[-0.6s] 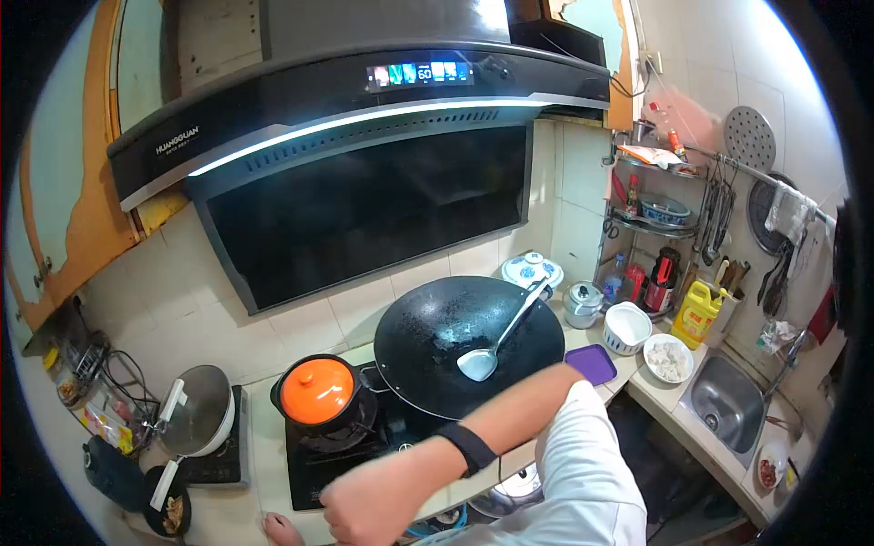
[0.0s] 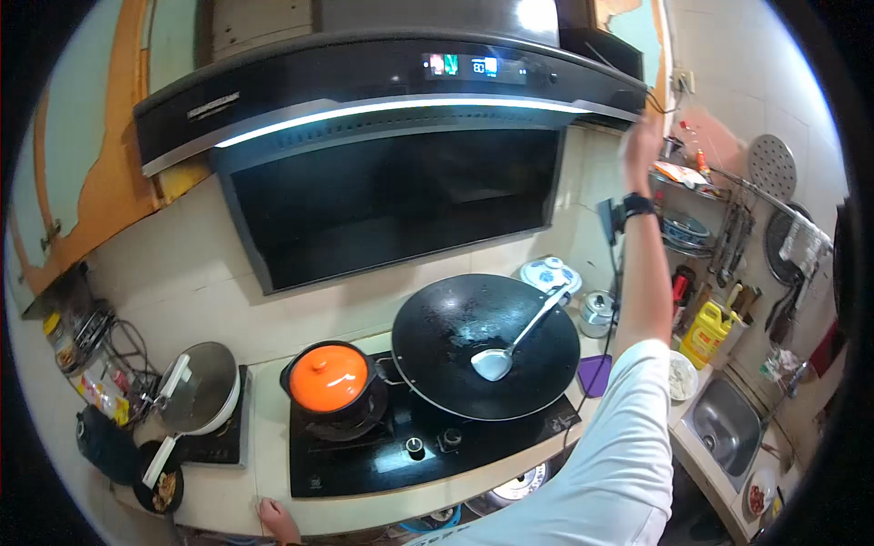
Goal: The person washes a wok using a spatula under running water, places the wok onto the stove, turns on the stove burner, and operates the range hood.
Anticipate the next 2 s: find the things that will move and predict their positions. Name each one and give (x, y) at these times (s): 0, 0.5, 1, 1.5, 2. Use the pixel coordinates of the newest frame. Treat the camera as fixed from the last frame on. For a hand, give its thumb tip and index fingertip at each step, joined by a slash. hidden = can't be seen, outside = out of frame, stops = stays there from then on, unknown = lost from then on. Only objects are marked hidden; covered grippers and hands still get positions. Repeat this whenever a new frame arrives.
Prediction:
right hand: (639, 112)/(645, 109) outside (349, 436)/(349, 421) (695, 263)/(680, 267) (580, 71)/(604, 55)

